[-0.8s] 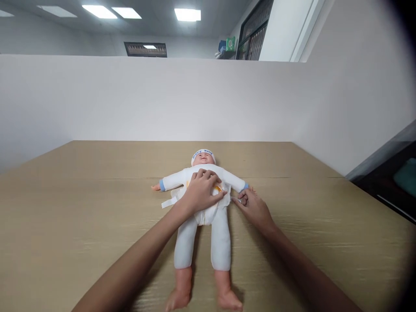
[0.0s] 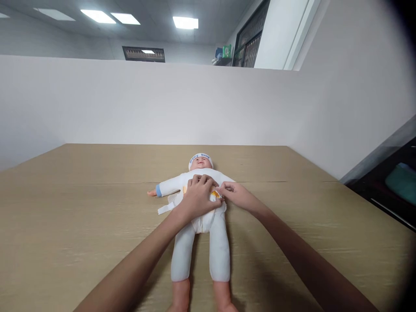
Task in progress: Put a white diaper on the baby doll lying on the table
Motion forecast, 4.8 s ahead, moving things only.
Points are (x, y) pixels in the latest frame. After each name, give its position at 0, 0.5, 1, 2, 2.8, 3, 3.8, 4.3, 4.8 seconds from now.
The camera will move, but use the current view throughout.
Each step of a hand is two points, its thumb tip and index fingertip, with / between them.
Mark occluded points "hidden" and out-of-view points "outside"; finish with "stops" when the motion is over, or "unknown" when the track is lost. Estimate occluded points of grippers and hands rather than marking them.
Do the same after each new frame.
left hand: (221, 200)/(218, 188) (209, 199)/(210, 180) (172, 207)/(165, 207) (189, 192)/(182, 196) (199, 239)/(192, 236) (202, 230)/(191, 230) (199, 228)/(194, 232) (198, 228)/(192, 231) (198, 226)/(188, 218)
right hand: (216, 188)/(224, 196) (216, 213)/(210, 193) (187, 194)/(194, 196) (193, 189)/(199, 195) (212, 234)/(214, 238) (211, 229)/(211, 232) (209, 239)/(206, 229) (210, 237)/(208, 230) (213, 225)/(220, 218)

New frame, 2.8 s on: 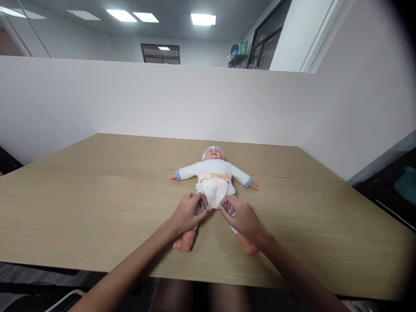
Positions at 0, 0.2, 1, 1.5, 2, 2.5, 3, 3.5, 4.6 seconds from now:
left hand: (211, 209)/(206, 208) (214, 204)/(204, 204) (211, 202)/(208, 205) (211, 202)/(206, 204) (211, 200)/(203, 195) (212, 200)/(209, 197) (208, 195)/(208, 193) (209, 191)/(205, 195) (190, 181)/(187, 176)
right hand: (222, 207)/(223, 210) (221, 204)/(221, 206) (219, 211)/(217, 204) (220, 210)/(218, 205) (223, 201)/(229, 197) (223, 202)/(224, 201) (224, 197)/(228, 200) (224, 197)/(227, 201) (242, 181)/(243, 175)

